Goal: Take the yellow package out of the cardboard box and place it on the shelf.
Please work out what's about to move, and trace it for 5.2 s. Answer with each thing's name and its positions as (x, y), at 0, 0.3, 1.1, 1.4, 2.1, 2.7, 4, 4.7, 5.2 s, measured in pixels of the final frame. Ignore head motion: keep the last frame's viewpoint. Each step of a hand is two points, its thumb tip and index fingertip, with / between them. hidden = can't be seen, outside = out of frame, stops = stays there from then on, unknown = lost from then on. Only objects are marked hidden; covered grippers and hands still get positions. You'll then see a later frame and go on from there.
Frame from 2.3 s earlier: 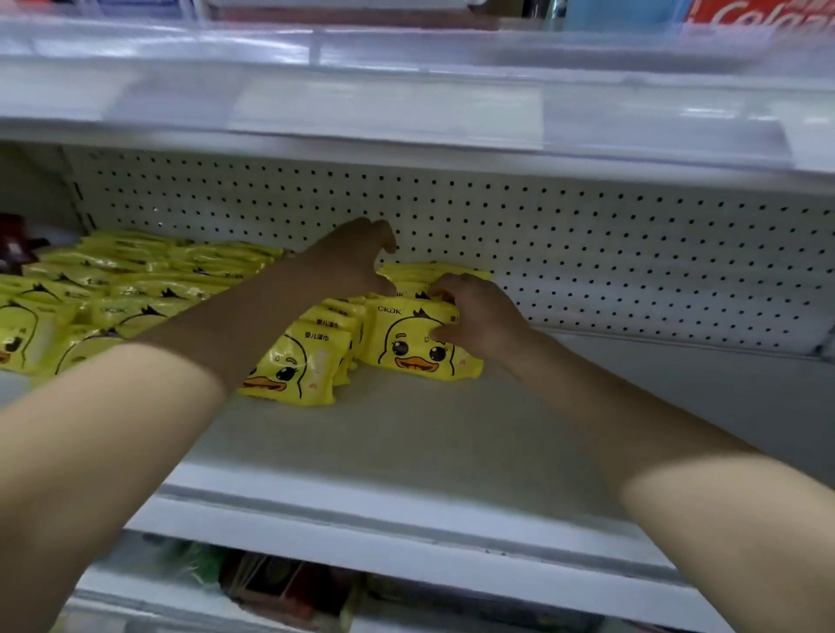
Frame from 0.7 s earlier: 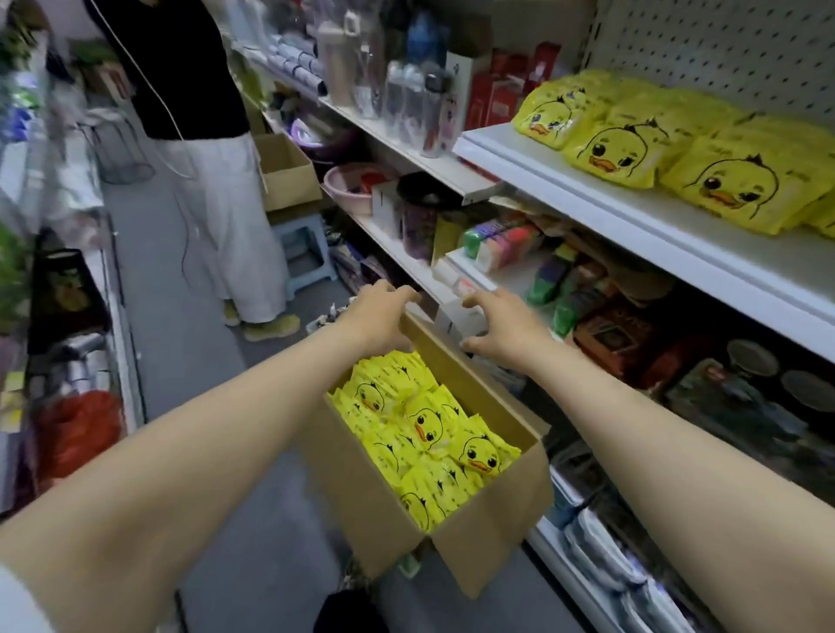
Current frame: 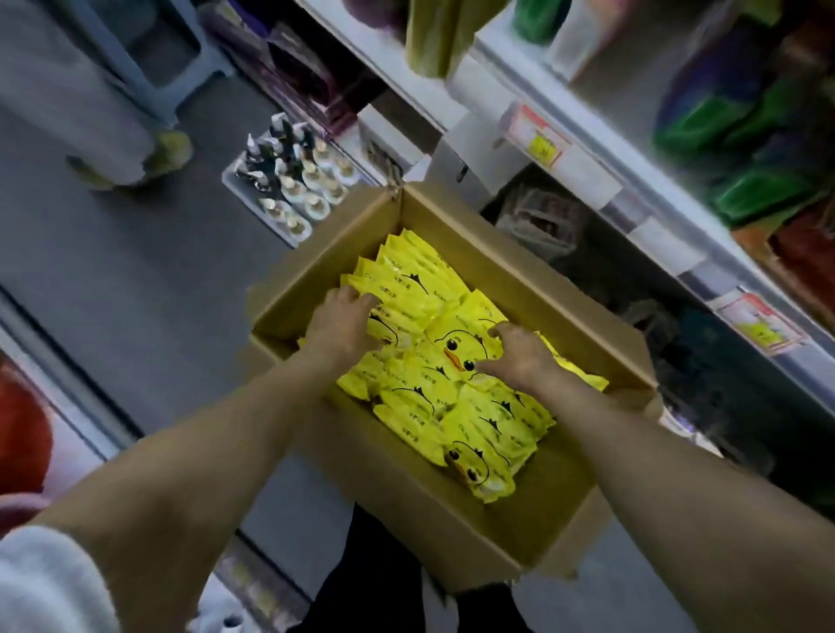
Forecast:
yellow duck wipes pack: (378, 329) (379, 328) (462, 379) (733, 512) hidden hidden hidden hidden hidden
yellow duck wipes pack: (465, 339) (464, 345) (523, 383) (703, 486) hidden outside hidden outside outside
left hand: (382, 345)/(374, 297) (380, 337)/(381, 297) (465, 360)/(427, 338) (714, 527)/(689, 480) unknown
right hand: (474, 365)/(493, 332) (470, 362)/(497, 333) (546, 387)/(566, 369) (746, 557)/(761, 504) unknown

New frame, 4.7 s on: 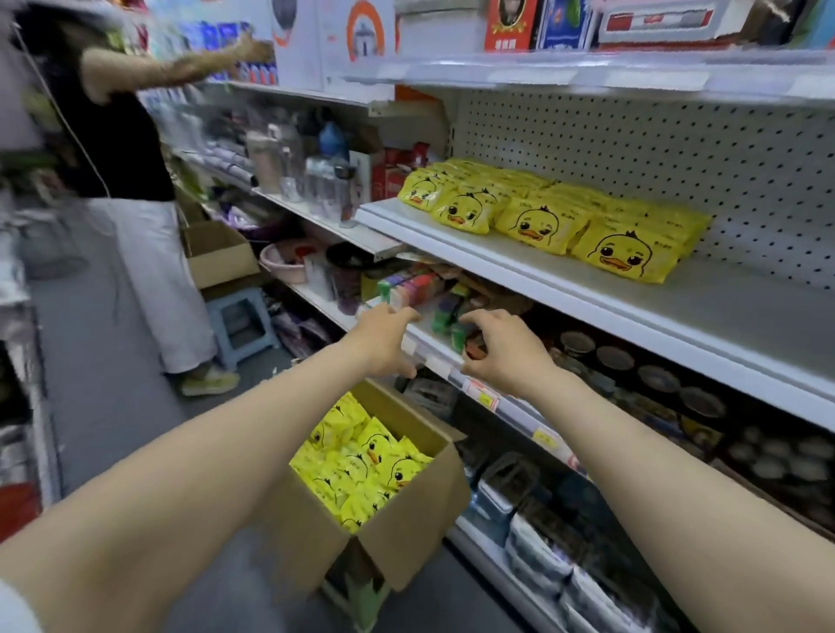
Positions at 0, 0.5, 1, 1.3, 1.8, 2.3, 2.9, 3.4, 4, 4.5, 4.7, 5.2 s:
yellow duck wipes pack: hidden hidden (318, 418) (318, 418) (317, 421) (319, 426) (321, 351) (356, 248) (389, 204) (407, 189) stops
yellow duck wipes pack: (403, 469) (403, 469) (403, 469) (398, 471) (382, 487) (371, 449) (408, 380) (438, 277) (427, 248) (423, 245) (421, 245) (429, 236)
left hand: (416, 376)/(415, 317) (332, 377)/(333, 340) (321, 419)/(327, 402) (320, 434)/(328, 413) (311, 432)/(320, 416) (325, 410)/(317, 410) (317, 371)/(326, 362) (356, 260)/(367, 250) (390, 207)/(408, 189) (409, 196)/(428, 176) (409, 198)/(425, 176) (424, 235)/(457, 222)
right hand: (458, 366)/(462, 318) (361, 375)/(366, 345) (376, 442)/(394, 430) (388, 469)/(410, 449) (390, 481)/(404, 476) (370, 435)/(393, 448) (391, 385)/(404, 384) (434, 282)/(446, 276) (427, 250)/(437, 247) (426, 250)/(434, 248) (425, 250)/(433, 248) (435, 244)/(447, 242)

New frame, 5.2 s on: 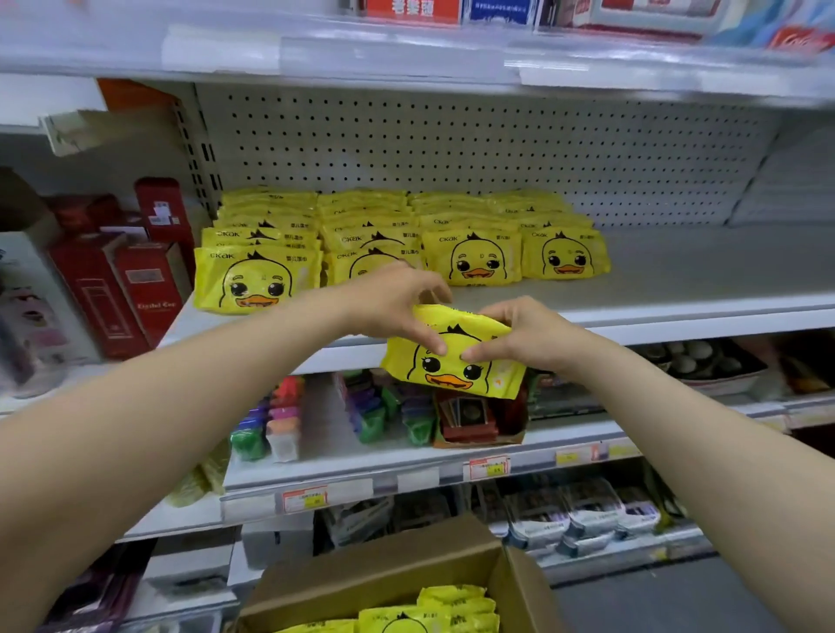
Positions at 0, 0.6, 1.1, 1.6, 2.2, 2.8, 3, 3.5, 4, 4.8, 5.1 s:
yellow duck wipes pack: (454, 354) (491, 296) (484, 266) stops
yellow duck wipes pack: hidden hidden hidden outside outside outside outside outside (612, 551) (591, 274) (582, 263)
yellow duck wipes pack: (402, 623) (402, 623) (402, 623) (402, 623) (402, 623) outside outside (486, 627) (696, 525) (717, 270) (666, 249)
left hand: (448, 356)/(449, 306) (493, 297)/(480, 263) (484, 268)/(470, 231) (474, 418)/(464, 380) outside outside outside outside (618, 554)/(600, 537) (601, 274)/(575, 248) (581, 268)/(566, 250)
right hand: (462, 358)/(463, 344) (570, 332)/(574, 307) (571, 388)/(570, 350) (482, 467)/(476, 435) outside/(414, 605) outside outside (482, 625)/(500, 612) (732, 553)/(730, 535) (744, 275)/(751, 265) (692, 251)/(691, 243)

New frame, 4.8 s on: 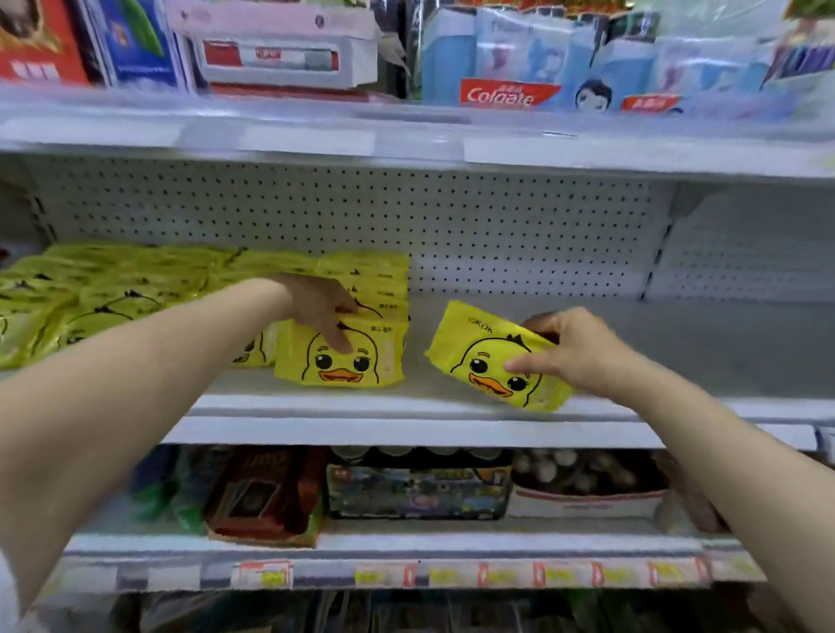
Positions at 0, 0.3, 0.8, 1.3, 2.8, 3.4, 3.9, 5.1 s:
yellow duck wipes pack: (341, 351) (348, 336) (360, 341) stops
yellow duck wipes pack: (502, 358) (477, 327) (464, 332) (467, 318) (455, 278) stops
left hand: (354, 351)/(357, 317) (355, 342)/(356, 319) (449, 310)/(448, 274) (460, 303)/(461, 285) (451, 295)/(439, 256) (364, 520)/(344, 452) outside outside
right hand: (505, 368)/(514, 356) (484, 330)/(486, 321) (470, 331)/(468, 318) (492, 311)/(492, 297) (492, 300)/(502, 264) (430, 504)/(411, 431) outside/(188, 592) outside

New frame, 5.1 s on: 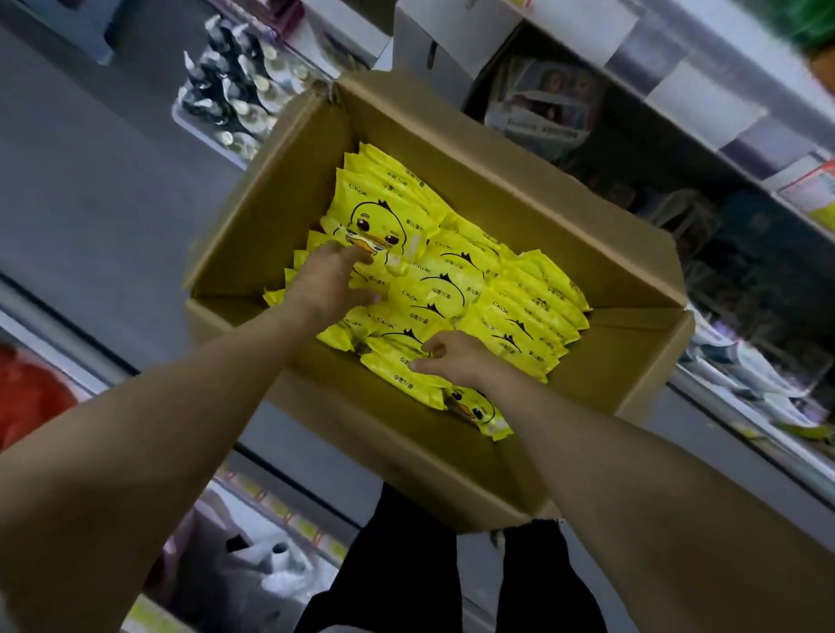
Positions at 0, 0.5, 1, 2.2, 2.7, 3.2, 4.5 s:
yellow duck wipes pack: (376, 224) (376, 224) (394, 214) (504, 340) hidden hidden hidden
yellow duck wipes pack: (407, 352) (407, 355) (407, 357) (517, 371) outside hidden hidden
left hand: (377, 300)/(367, 261) (389, 249)/(388, 188) (393, 235)/(379, 215) (510, 316)/(460, 256) unknown
right hand: (408, 366)/(424, 351) (386, 366)/(413, 349) (388, 371)/(414, 355) (536, 380)/(551, 340) outside unknown

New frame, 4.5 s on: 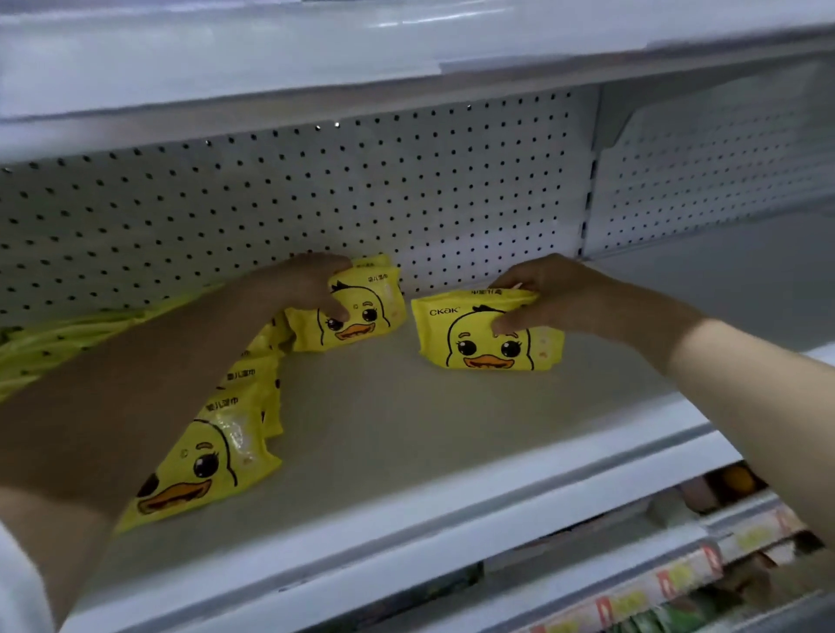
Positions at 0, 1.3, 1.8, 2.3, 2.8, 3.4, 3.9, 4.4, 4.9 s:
yellow duck wipes pack: (346, 309) (348, 280) (348, 280) (348, 280) hidden hidden hidden hidden hidden
yellow duck wipes pack: (488, 332) (414, 343) (362, 324) (354, 317) (340, 296) (340, 296) (340, 296) hidden hidden
left hand: (351, 319)/(349, 265) (376, 317)/(369, 314) (334, 337)/(326, 285) (333, 331)/(313, 280) (346, 390)/(321, 311) outside outside outside outside
right hand: (491, 332)/(486, 296) (427, 307)/(432, 304) (367, 286)/(369, 276) (392, 282)/(397, 258) (431, 373)/(412, 299) outside outside outside outside

